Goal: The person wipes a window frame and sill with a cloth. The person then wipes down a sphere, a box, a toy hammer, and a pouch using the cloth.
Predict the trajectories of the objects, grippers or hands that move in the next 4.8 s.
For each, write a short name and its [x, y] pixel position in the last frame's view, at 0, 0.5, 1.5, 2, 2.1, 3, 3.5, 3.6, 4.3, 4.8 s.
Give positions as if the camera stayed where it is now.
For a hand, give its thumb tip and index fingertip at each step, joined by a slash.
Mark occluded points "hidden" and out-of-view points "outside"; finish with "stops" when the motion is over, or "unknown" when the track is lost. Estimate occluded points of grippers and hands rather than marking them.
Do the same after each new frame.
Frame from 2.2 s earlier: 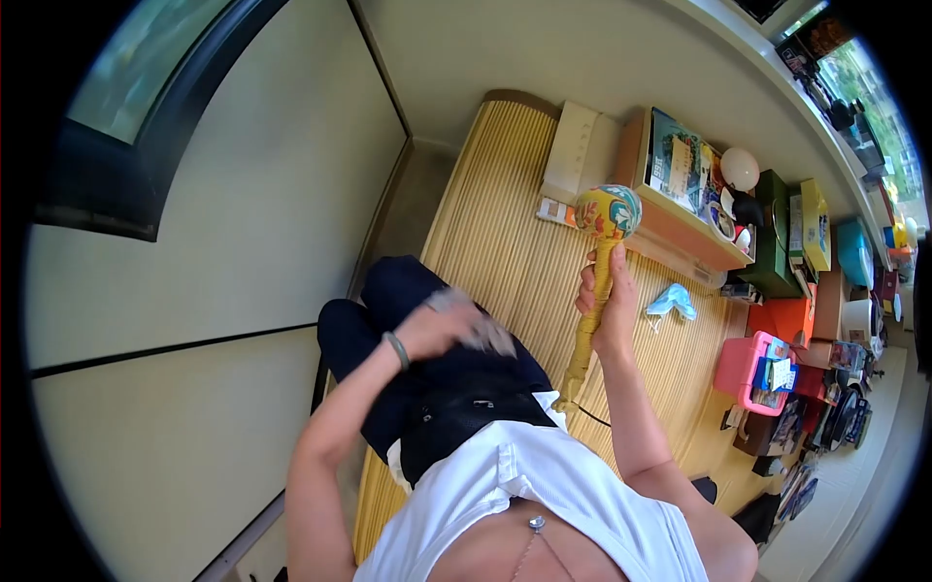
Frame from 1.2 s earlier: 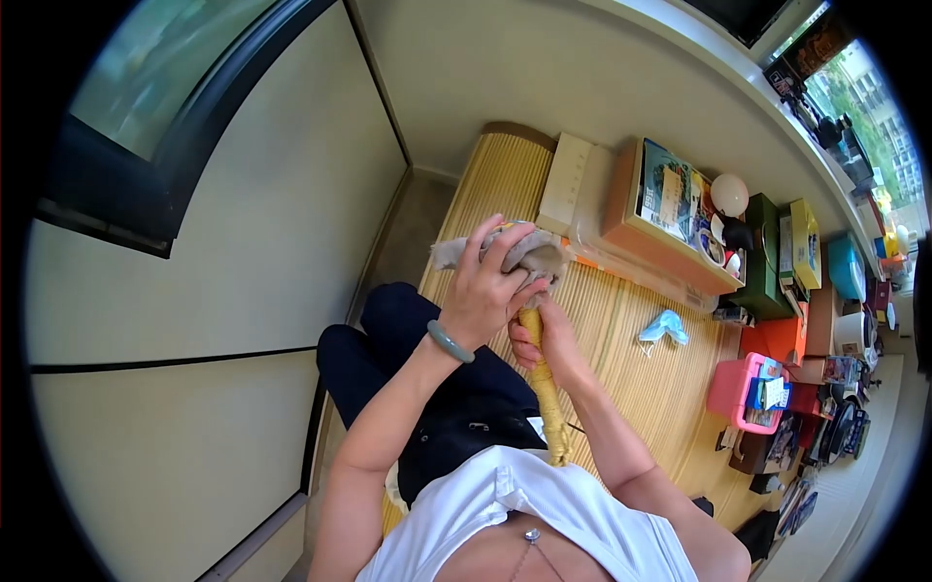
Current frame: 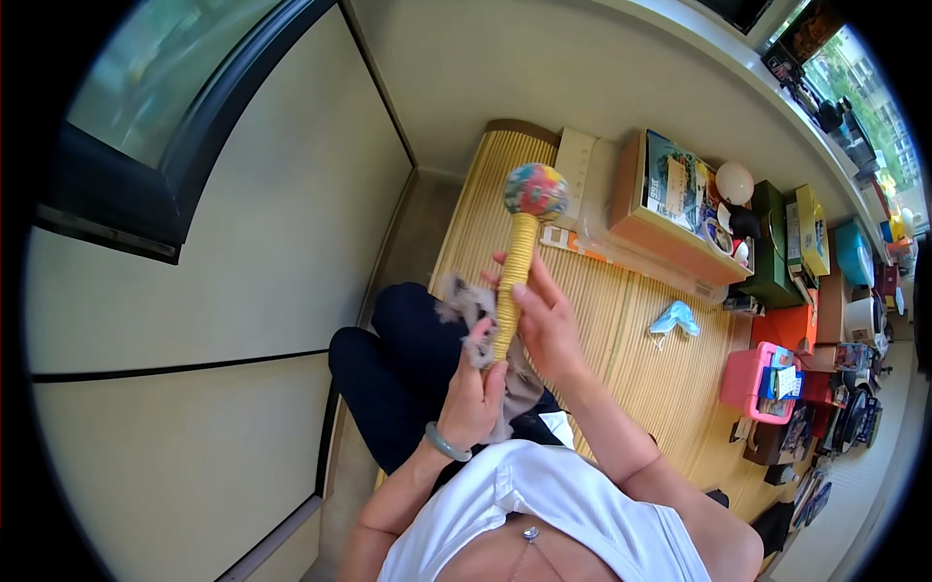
yellow toy hammer with patterned head: [513, 284] [504, 288] [463, 339] [433, 316] [438, 307] [471, 327] [487, 316] [488, 305] [482, 363] [503, 347]
gray cloth: [478, 323] [523, 402] [500, 305] [473, 308] [416, 302] [464, 309] [490, 249] [500, 241] [543, 324] [562, 321]
left hand: [501, 367]/[497, 330] [484, 349]/[480, 330] [439, 317]/[478, 309] [399, 280]/[428, 257] [400, 273]/[435, 250] [467, 327]/[467, 300] [492, 332]/[477, 297] [495, 332]/[479, 290] [468, 383]/[474, 350] [499, 376]/[497, 330]
right hand: [520, 283]/[522, 243] [490, 337]/[523, 268] [506, 278]/[504, 254] [474, 302]/[464, 278] [436, 323]/[418, 301] [485, 307]/[471, 282] [498, 272]/[485, 248] [516, 249]/[513, 215] [519, 291]/[497, 290] [575, 268]/[533, 255]

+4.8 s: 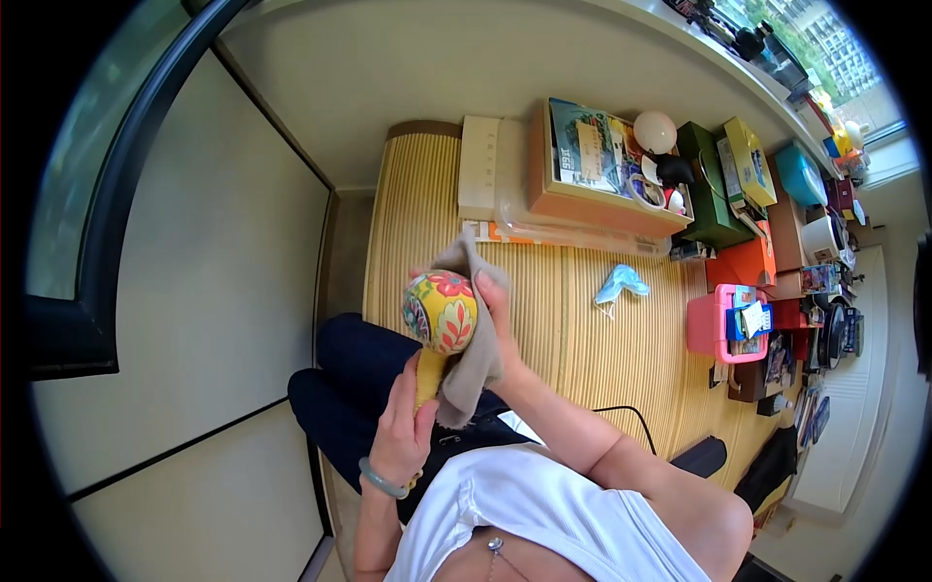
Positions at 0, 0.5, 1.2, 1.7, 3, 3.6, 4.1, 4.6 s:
yellow toy hammer with patterned head: [430, 371] [469, 351] [611, 203] [575, 130] [554, 154] stops
gray cloth: [478, 335] [536, 313] [615, 264] [647, 186] [482, 320] [422, 290] [393, 325] [388, 328]
black leather pouch: [673, 169] [673, 169] [673, 169] hidden [462, 322] [443, 306] stops
left hand: [431, 402]/[416, 358] [461, 400]/[454, 353] [579, 270]/[565, 252] [586, 173]/[558, 152] [387, 325]/[423, 286] [435, 339]/[393, 288] [442, 343]/[395, 300] [398, 339]/[397, 286]
right hand: [476, 278]/[433, 272] [533, 238]/[512, 235] [630, 204]/[623, 201] [665, 158]/[657, 157] [461, 234]/[448, 234] [437, 277]/[434, 266] [413, 315]/[408, 300] [409, 311]/[399, 296]

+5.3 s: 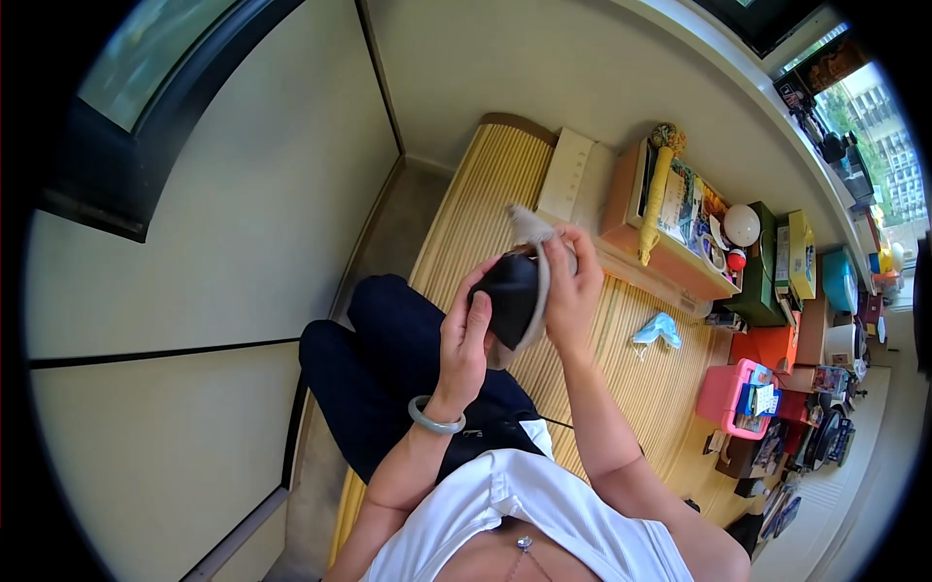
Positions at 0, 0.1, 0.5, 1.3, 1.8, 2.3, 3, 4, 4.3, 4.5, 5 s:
gray cloth: [539, 276] [548, 307] [495, 287] [543, 287] [552, 294] [515, 312] [466, 320] [500, 306] [529, 330] [472, 342] [517, 326]
black leather pouch: [508, 297] [518, 295] [498, 297] [497, 297] [503, 303] [484, 285] [491, 286] [497, 275] [476, 288] [466, 289] [448, 338]
left hand: [482, 292]/[495, 260] [476, 286]/[494, 254] [463, 292]/[493, 260] [476, 299]/[490, 262] [510, 322]/[490, 274] [496, 309]/[465, 283] [484, 309]/[460, 277] [465, 298]/[475, 266] [450, 292]/[467, 265] [441, 299]/[444, 267] [429, 344]/[460, 282]
right hand: [552, 243]/[549, 234] [570, 234]/[560, 230] [519, 297]/[518, 277] [551, 259]/[546, 241] [571, 273]/[563, 253] [534, 316]/[527, 294] [519, 313]/[506, 297] [515, 331]/[513, 310] [540, 332]/[539, 309] [491, 355]/[484, 336] [534, 291]/[527, 271]

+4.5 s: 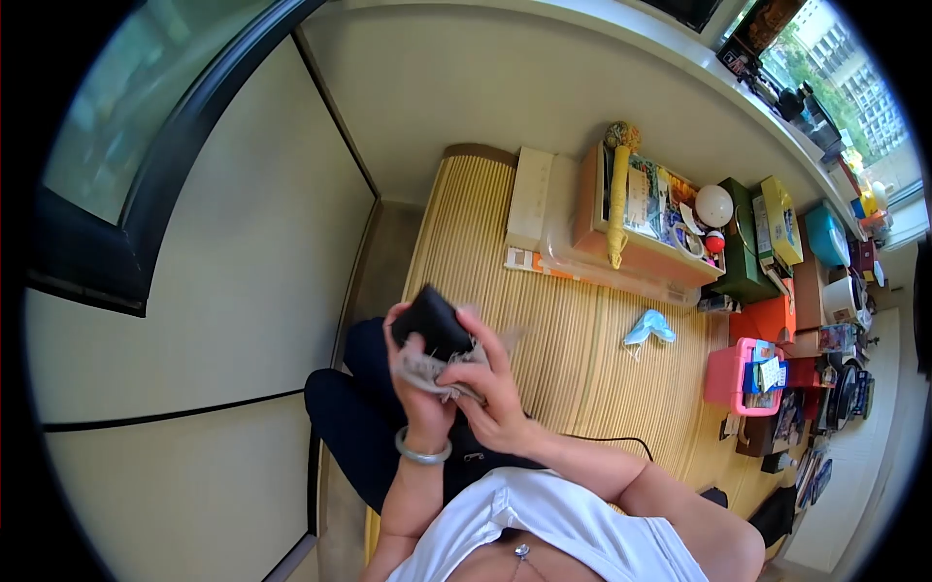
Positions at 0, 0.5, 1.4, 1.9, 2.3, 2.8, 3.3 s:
gray cloth: [440, 372] [482, 352] [471, 340] [509, 303] [532, 321] [514, 338] [496, 345]
black leather pouch: [431, 324] [418, 372] [503, 318] [522, 355] [555, 344] [724, 246] hidden
left hand: [408, 337]/[409, 307] [400, 380]/[422, 319] [479, 373]/[447, 317] [529, 370]/[499, 315] [547, 349]/[518, 321] [487, 317]/[488, 312] [462, 324]/[470, 315]
right hand: [462, 382]/[448, 366] [493, 316]/[483, 299] [525, 307]/[497, 301] [535, 323]/[487, 330] [567, 319]/[536, 326] [715, 248]/[730, 236] [705, 223]/[706, 221]

